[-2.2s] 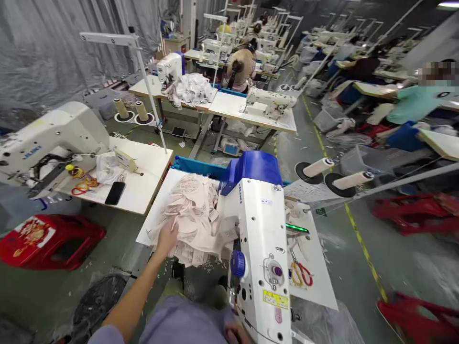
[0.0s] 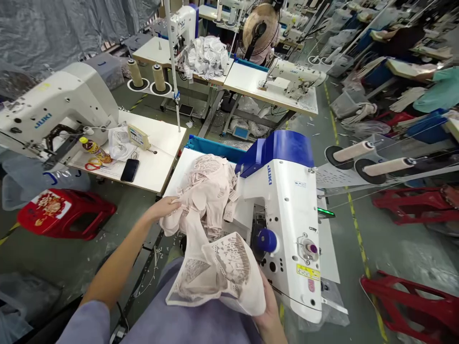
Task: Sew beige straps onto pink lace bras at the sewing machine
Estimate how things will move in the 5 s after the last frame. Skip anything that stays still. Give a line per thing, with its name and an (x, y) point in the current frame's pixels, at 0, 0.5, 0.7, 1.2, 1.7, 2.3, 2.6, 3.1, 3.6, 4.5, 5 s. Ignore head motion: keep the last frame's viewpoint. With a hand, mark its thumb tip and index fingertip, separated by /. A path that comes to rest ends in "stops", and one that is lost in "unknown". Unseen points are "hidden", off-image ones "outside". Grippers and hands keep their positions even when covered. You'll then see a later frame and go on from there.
bunch of pink lace bras: (221, 272) (201, 250) (191, 243) (188, 243) (198, 249) (194, 249) (195, 244) (192, 240) (194, 243) (212, 235) (197, 250)
pink lace bra: (179, 212) (183, 217) (179, 219) (173, 220) (175, 220) (177, 220) (178, 225) (178, 222) (179, 220) (149, 212) (141, 211)
left hand: (183, 205)/(185, 207) (185, 215)/(187, 217) (181, 218)/(185, 218) (173, 219)/(178, 221) (178, 224)/(179, 227) (187, 227)/(185, 232) (182, 223)/(184, 225) (182, 219)/(185, 220) (187, 219)/(188, 222) (142, 206)/(144, 207) (118, 205)/(128, 200)
right hand: (254, 261)/(237, 258) (195, 228)/(197, 218) (186, 221)/(183, 218) (188, 220)/(185, 217) (190, 224)/(188, 225) (189, 225)/(186, 223) (192, 227)/(190, 221) (191, 218)/(189, 215) (188, 219)/(191, 220) (219, 218)/(219, 224) (179, 233)/(183, 223)

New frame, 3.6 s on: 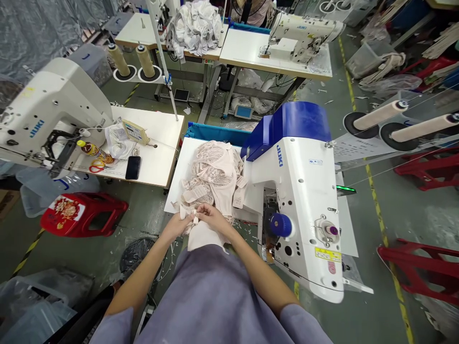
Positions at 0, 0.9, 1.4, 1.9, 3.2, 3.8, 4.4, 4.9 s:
bunch of pink lace bras: (204, 236) (222, 226) (209, 241) (194, 223) (194, 223) (202, 217) (216, 202) (221, 206)
pink lace bra: (186, 215) (155, 210) (148, 210) hidden (161, 194) (152, 198) (188, 225) (186, 237)
left hand: (195, 213)/(196, 216) (148, 205)/(150, 205) (124, 207)/(133, 201) unknown
right hand: (195, 213)/(199, 214) (227, 208)/(228, 213) (189, 227)/(191, 216) (176, 205)/(180, 201) (182, 205)/(185, 206) (221, 204)/(208, 207) (224, 208)/(221, 204) (223, 217)/(222, 211)

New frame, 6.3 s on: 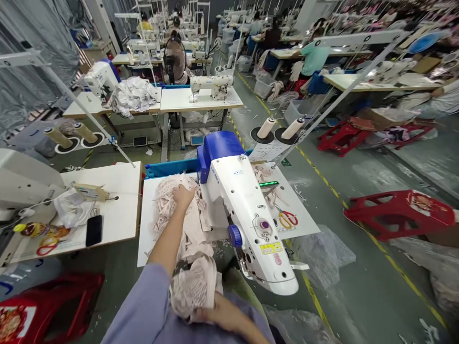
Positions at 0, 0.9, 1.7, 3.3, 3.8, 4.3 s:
bunch of pink lace bras: (195, 287) (192, 247) (190, 258) (198, 267) (198, 284) (205, 280)
pink lace bra: (183, 196) (164, 197) (173, 246) hidden hidden hidden
pink lace bra: hidden hidden hidden (163, 210) (165, 236) (166, 243)
left hand: (193, 188)/(182, 187) (155, 210)/(156, 208) (177, 244)/(177, 237) (160, 243)/(168, 227) (165, 236)/(158, 227) (171, 219)/(170, 219)
right hand: (198, 316)/(190, 295) (198, 243)/(193, 237) (180, 271)/(178, 254) (206, 259)/(202, 251) (208, 280)/(204, 264) (217, 278)/(217, 260)

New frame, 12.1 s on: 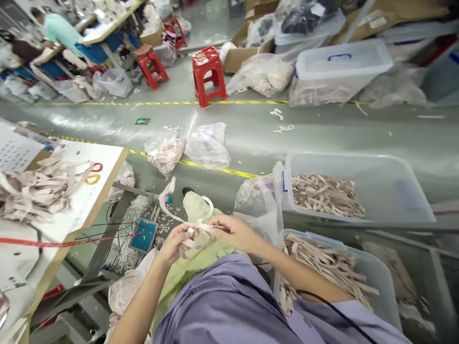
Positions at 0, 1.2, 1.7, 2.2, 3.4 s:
beige strap: (192, 227) (173, 241) (167, 251) (170, 247) (175, 248)
left hand: (191, 233)/(197, 230) (170, 251)/(179, 237) (165, 247)/(170, 247) (170, 251)/(173, 246) (172, 256)/(175, 245)
right hand: (212, 233)/(211, 234) (175, 238)/(170, 240) (169, 251)/(169, 250) (173, 248)/(172, 245) (175, 250)/(177, 249)

